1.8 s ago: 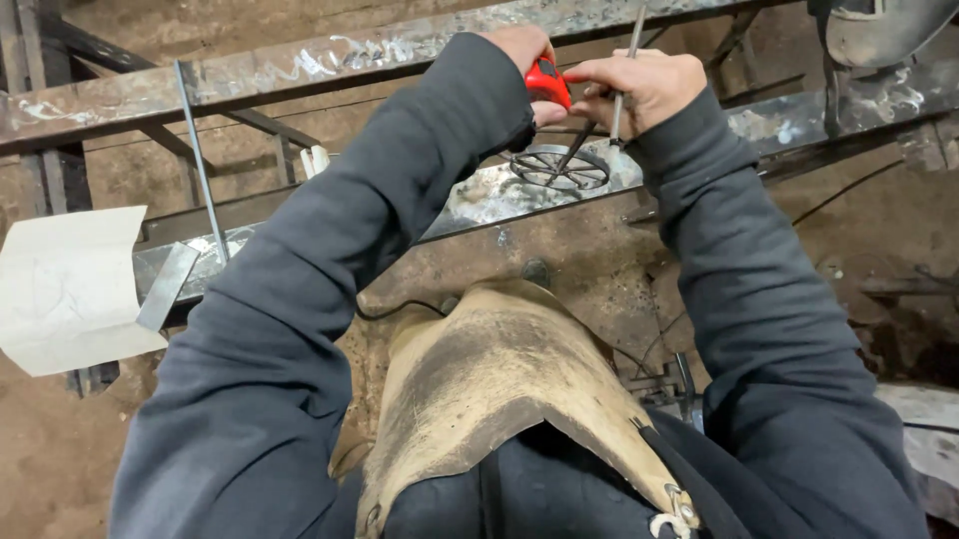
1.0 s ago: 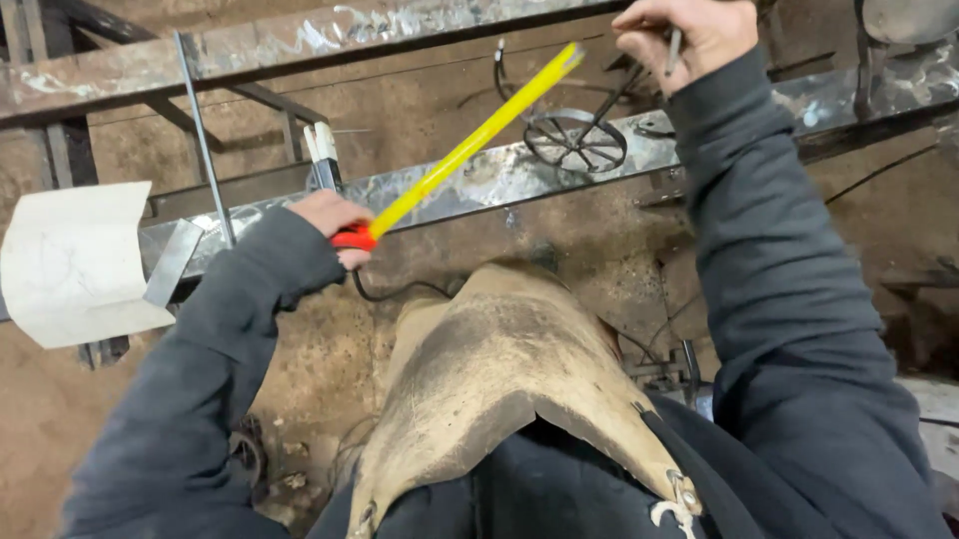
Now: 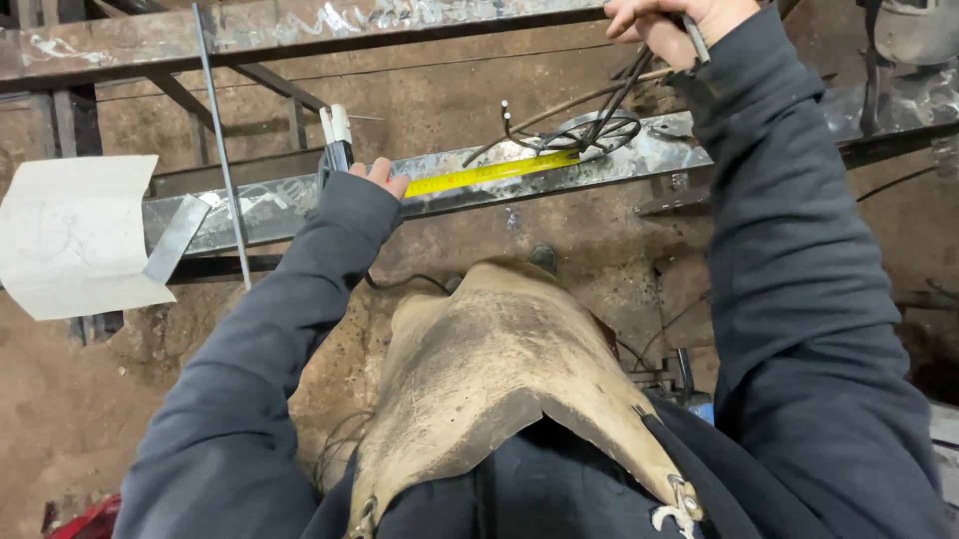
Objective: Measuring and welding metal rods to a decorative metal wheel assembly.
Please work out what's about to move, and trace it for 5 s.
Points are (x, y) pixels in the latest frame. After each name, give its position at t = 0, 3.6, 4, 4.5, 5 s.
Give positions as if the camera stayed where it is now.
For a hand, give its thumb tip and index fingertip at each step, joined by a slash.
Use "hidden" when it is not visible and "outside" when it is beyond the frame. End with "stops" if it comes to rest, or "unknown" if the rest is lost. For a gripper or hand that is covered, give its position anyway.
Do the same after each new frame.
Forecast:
red tape measure: (393, 189) (412, 204) (425, 214) (437, 225) (451, 227)
spoked metal wheel assembly with curved rods: (608, 108) hidden (641, 128) (657, 166) (650, 179)
left hand: (389, 197)/(396, 183) (411, 208)/(413, 199) (436, 227)/(434, 205) (439, 219)/(432, 199) (561, 299)/(562, 282)

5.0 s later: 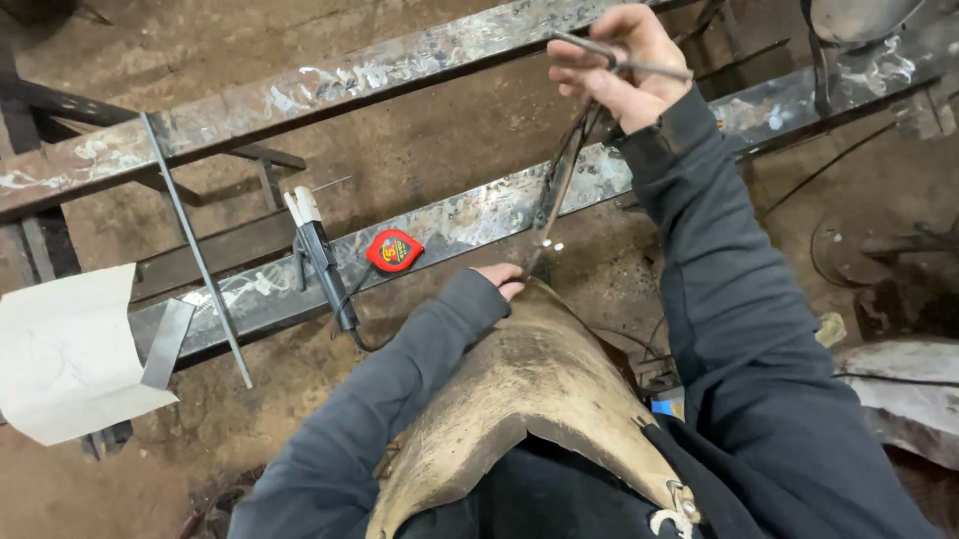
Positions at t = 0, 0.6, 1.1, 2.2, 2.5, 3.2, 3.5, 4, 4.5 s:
spoked metal wheel assembly with curved rods: (569, 157) (579, 135) (573, 113) (571, 101) (569, 107) (567, 117) stops
left hand: (521, 287)/(520, 271) (544, 272)/(539, 255) (540, 276)/(534, 240) (538, 280)/(531, 253) (540, 276)/(530, 255) (542, 213)/(538, 231) (541, 216)/(540, 237) (540, 220)/(539, 245) (540, 224)/(535, 254)
right hand: (590, 74)/(598, 47) (599, 24)/(580, 20) outside outside outside outside outside outside outside/(621, 6)

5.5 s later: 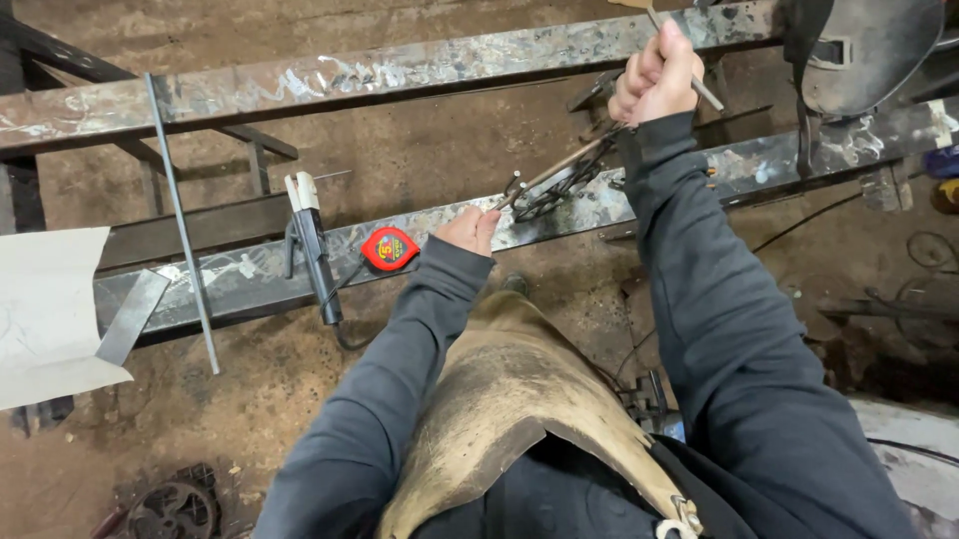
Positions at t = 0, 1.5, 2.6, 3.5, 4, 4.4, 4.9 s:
spoked metal wheel assembly with curved rods: (577, 162) (556, 157) (558, 164) (562, 158) stops
left hand: (496, 215)/(480, 230) (487, 249)/(479, 262) (492, 253)/(476, 263) (493, 251)/(476, 265) (516, 258)/(520, 244) (538, 259)/(550, 251) (541, 258)/(552, 254)
right hand: (678, 23)/(662, 79) (598, 63)/(599, 79) (598, 80)/(592, 89) (609, 69)/(598, 89) (611, 76)/(599, 76) (596, 78)/(592, 73) (594, 78)/(591, 75)

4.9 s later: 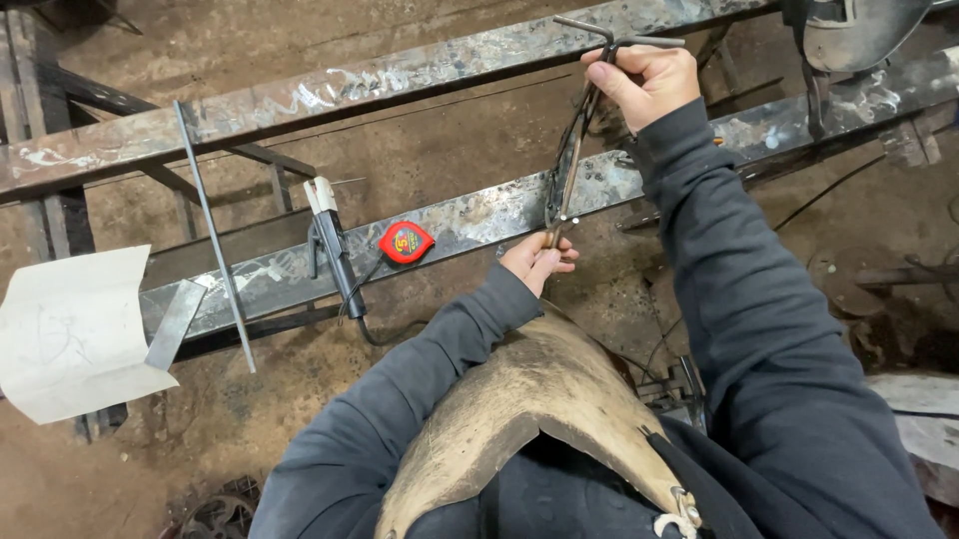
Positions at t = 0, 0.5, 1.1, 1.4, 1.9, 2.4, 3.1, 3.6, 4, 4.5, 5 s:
spoked metal wheel assembly with curved rods: (572, 150) (573, 148) (578, 137) (581, 136) (582, 137) (584, 143) (580, 143) (577, 148) (551, 154) (507, 162) (527, 150)
left hand: (555, 251)/(566, 246) (558, 250)/(569, 244) (572, 255)/(580, 249) (577, 250)/(586, 243) (584, 251)/(595, 245) (583, 252)/(594, 245) (576, 257)/(587, 250) (570, 259)/(580, 252) (546, 261)/(555, 252) (469, 253)/(467, 244) (467, 217)/(467, 214)
right hand: (594, 67)/(592, 64) (598, 78)/(593, 65) (602, 71)/(596, 60) (601, 61)/(593, 51) (599, 63)/(591, 51) (602, 67)/(593, 55) (601, 71)/(592, 59) (597, 75)/(588, 64) (568, 74)/(553, 66) (493, 79)/(482, 85) (491, 45)/(492, 59)

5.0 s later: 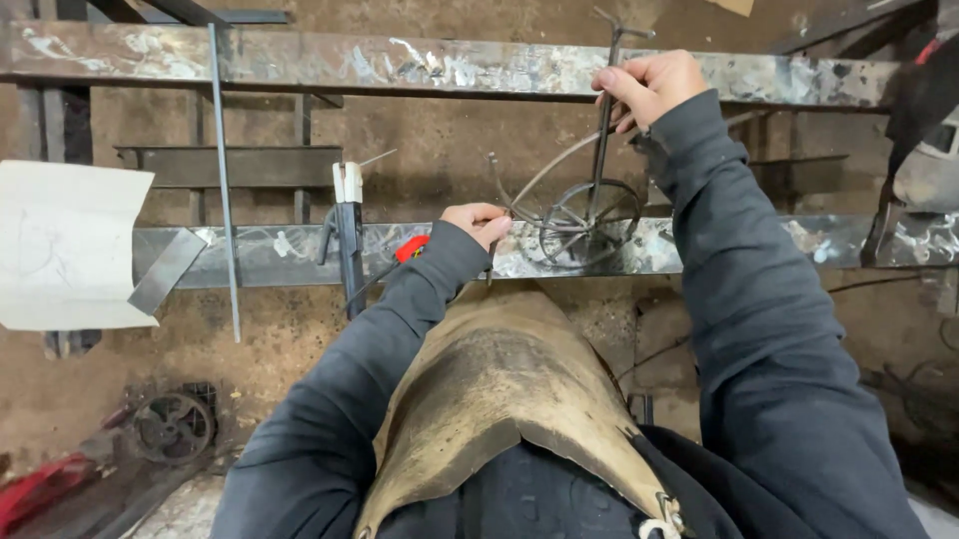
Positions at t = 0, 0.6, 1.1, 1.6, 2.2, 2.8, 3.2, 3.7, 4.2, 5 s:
left hand: (506, 226)/(506, 221) (505, 206)/(507, 208) (502, 203)/(502, 204) (500, 202)/(500, 203) (498, 202)/(498, 201) stops
right hand: (602, 78)/(595, 89) (589, 79)/(585, 99) (584, 74)/(585, 95) (641, 36)/(632, 47) (661, 117)/(662, 117) (629, 178)/(635, 172) (630, 190)/(637, 184) (631, 190)/(640, 184) (629, 199)/(637, 191) (614, 193)/(609, 175)

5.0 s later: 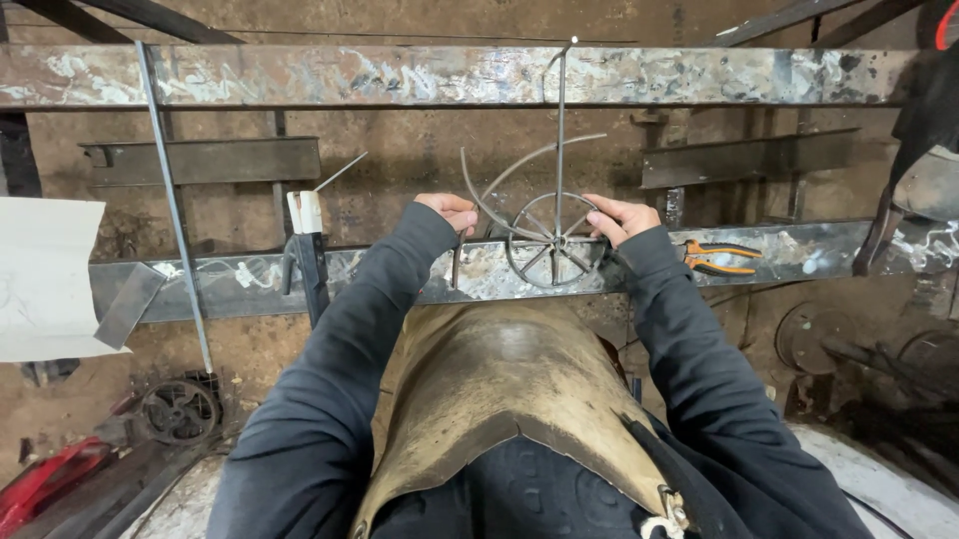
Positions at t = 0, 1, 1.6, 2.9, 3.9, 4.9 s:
red tape measure: hidden hidden hidden (405, 280) (447, 319) (408, 270)
spoked metal wheel assembly with curved rods: (557, 196) (558, 201) (558, 201) (586, 197) stops
left hand: (472, 217)/(473, 210) (469, 216)/(470, 210) (469, 216)/(470, 208) (342, 249)/(315, 222) (453, 328)/(460, 305) (409, 280)/(420, 267)
right hand: (591, 217)/(587, 197) (593, 221)/(589, 202) (593, 222)/(589, 203) (612, 215)/(637, 213) (539, 319)/(539, 325) (598, 302)/(599, 299)

